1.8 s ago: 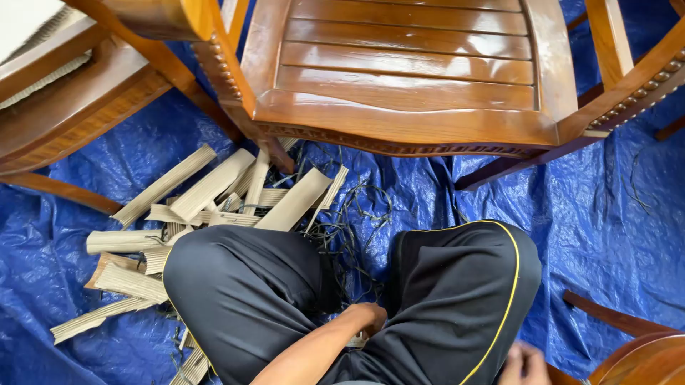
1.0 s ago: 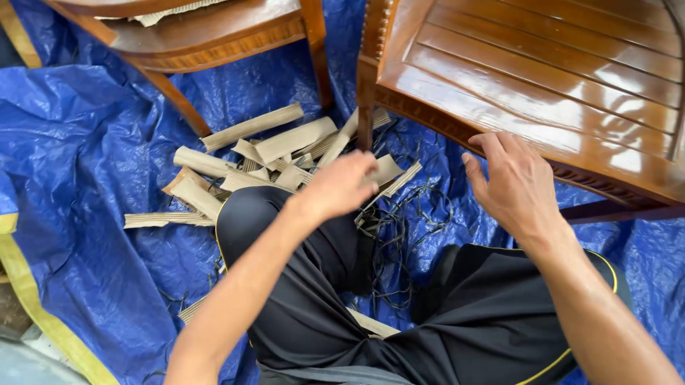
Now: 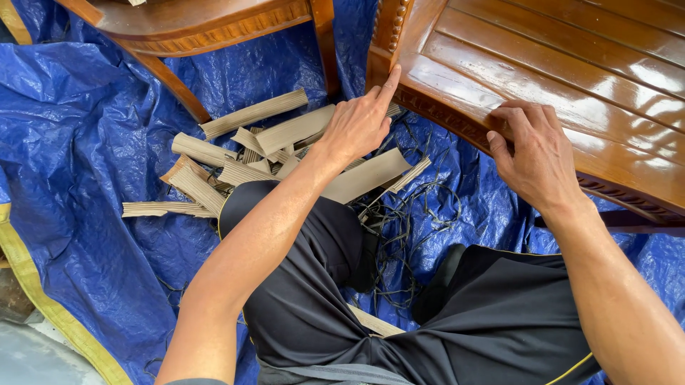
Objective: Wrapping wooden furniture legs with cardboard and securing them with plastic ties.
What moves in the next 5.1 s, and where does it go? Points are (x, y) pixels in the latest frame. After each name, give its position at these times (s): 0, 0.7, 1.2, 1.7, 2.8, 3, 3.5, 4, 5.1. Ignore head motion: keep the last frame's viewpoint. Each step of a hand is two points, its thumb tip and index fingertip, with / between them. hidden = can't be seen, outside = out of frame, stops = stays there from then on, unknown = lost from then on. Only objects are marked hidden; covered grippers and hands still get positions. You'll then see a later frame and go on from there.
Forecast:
left hand: (384, 119)/(392, 61) (387, 119)/(389, 63) (387, 117)/(391, 62) (393, 120)/(397, 64) (449, 139)/(457, 94) (460, 144)/(470, 101) (460, 147)/(471, 103) (460, 147)/(471, 103) (457, 139)/(473, 98)
right hand: (492, 133)/(499, 114) (490, 138)/(496, 118) (490, 138)/(496, 118) (485, 139)/(492, 116) (503, 142)/(515, 119) (514, 147)/(526, 124) (520, 151)/(532, 129) (521, 152)/(534, 130) (519, 160)/(549, 121)

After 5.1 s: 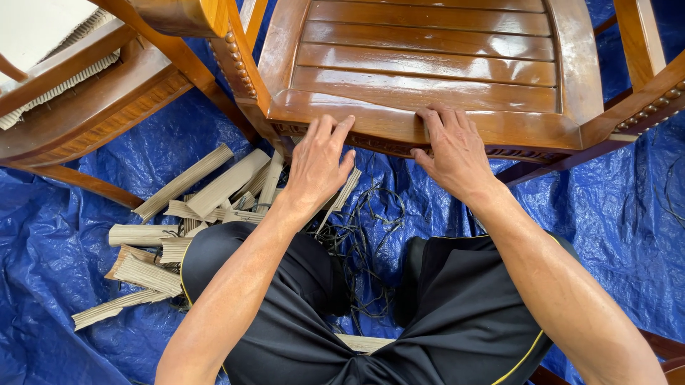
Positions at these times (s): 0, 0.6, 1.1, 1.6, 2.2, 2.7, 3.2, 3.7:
glossy wooden armchair: (425, 70) (425, 70) (425, 70) (425, 70) (425, 70) (425, 70) (425, 70) (424, 84)
left hand: (353, 155)/(350, 116) (327, 144)/(327, 101) (318, 143)/(318, 95) (326, 147)/(321, 96) (327, 147)/(321, 94) (329, 146)/(323, 93) (259, 110)/(248, 115) (243, 93)/(248, 96)
right hand: (413, 154)/(420, 114) (413, 154)/(420, 107) (403, 157)/(411, 113) (390, 154)/(398, 113) (390, 154)/(399, 112) (392, 154)/(400, 113) (576, 130)/(588, 125) (634, 135)/(677, 123)

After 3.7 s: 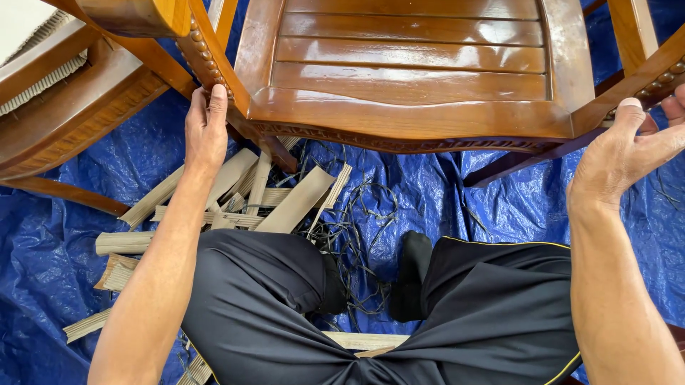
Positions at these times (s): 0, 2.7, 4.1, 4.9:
glossy wooden armchair: (410, 70) (427, 13) (430, 9) outside
left hand: (220, 87)/(227, 90) (249, 49)/(255, 64) (246, 46)/(255, 63) (231, 27)/(237, 39)
right hand: (625, 112)/(668, 98) outside/(656, 41) (648, 49)/(590, 54) (646, 42)/(582, 54)

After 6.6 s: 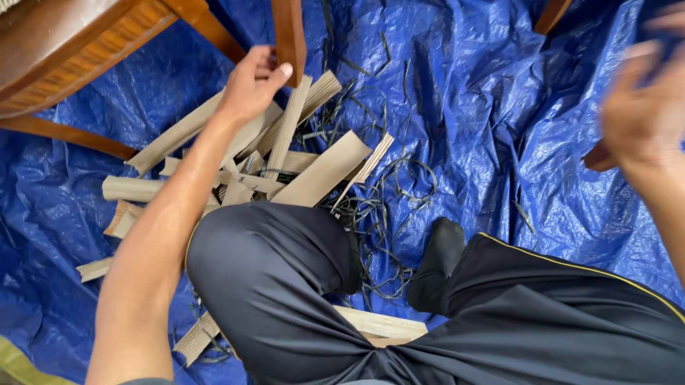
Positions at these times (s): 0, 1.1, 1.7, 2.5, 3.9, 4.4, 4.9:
glossy wooden armchair: (289, 37) outside stops
long corrugated cardboard strip: (308, 105) (308, 105) (332, 92) outside outside outside outside
wide cardboard strip: (321, 171) (283, 179) (264, 205) hidden hidden hidden hidden
narrow cardboard strip: (369, 163) (357, 154) (484, 136) stops
left hand: (288, 69)/(278, 53) (272, 211)/(264, 194) (233, 227)/(228, 214) outside outside outside (475, 140)/(486, 133)
right hand: (629, 60)/(630, 40) (355, 166)/(353, 160) (375, 92)/(381, 85) outside outside outside outside

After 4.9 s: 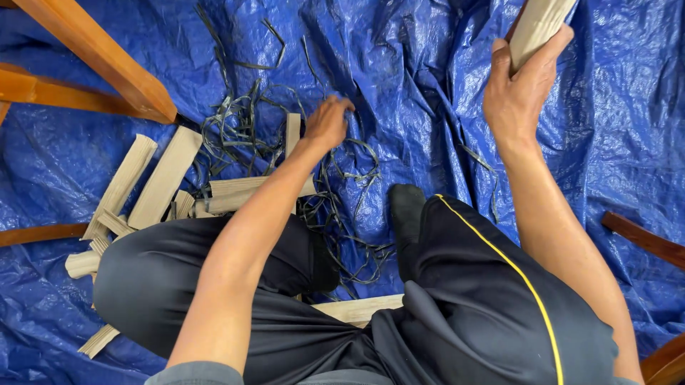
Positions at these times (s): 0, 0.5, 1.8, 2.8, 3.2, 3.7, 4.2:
long corrugated cardboard strip: (538, 30) (533, 40) (521, 30) outside (518, 3) (500, 29) (500, 22)
dark plastic tie: (476, 158) (476, 158) (472, 143) (576, 58) (586, 88) (518, 109) outside
left hand: (346, 119)/(353, 108) (358, 118)/(356, 117) (444, 158)/(449, 149) (496, 59)/(510, 56) (524, 28)/outside (486, 37)/outside outside
right hand: (503, 59)/(539, 35) (507, 66)/(549, 32) (489, 51)/(529, 28) (484, 42)/(536, 0) (470, 47)/(488, 23) (468, 46)/(509, 22) outside

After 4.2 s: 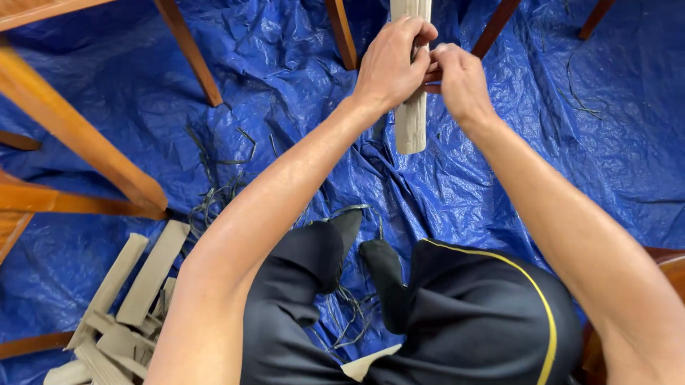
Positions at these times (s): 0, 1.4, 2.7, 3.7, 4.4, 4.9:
long corrugated cardboard strip: (411, 86) (410, 79) (410, 73) (405, 62) (405, 57) (408, 57)
dark plastic tie: (420, 51) (422, 21) (462, 58) outside outside outside
left hand: (429, 53)/(430, 40) (424, 19)/(432, 11) (427, 10)/outside outside outside outside
right hand: (435, 54)/(429, 57) (439, 17)/(440, 3) outside outside outside outside

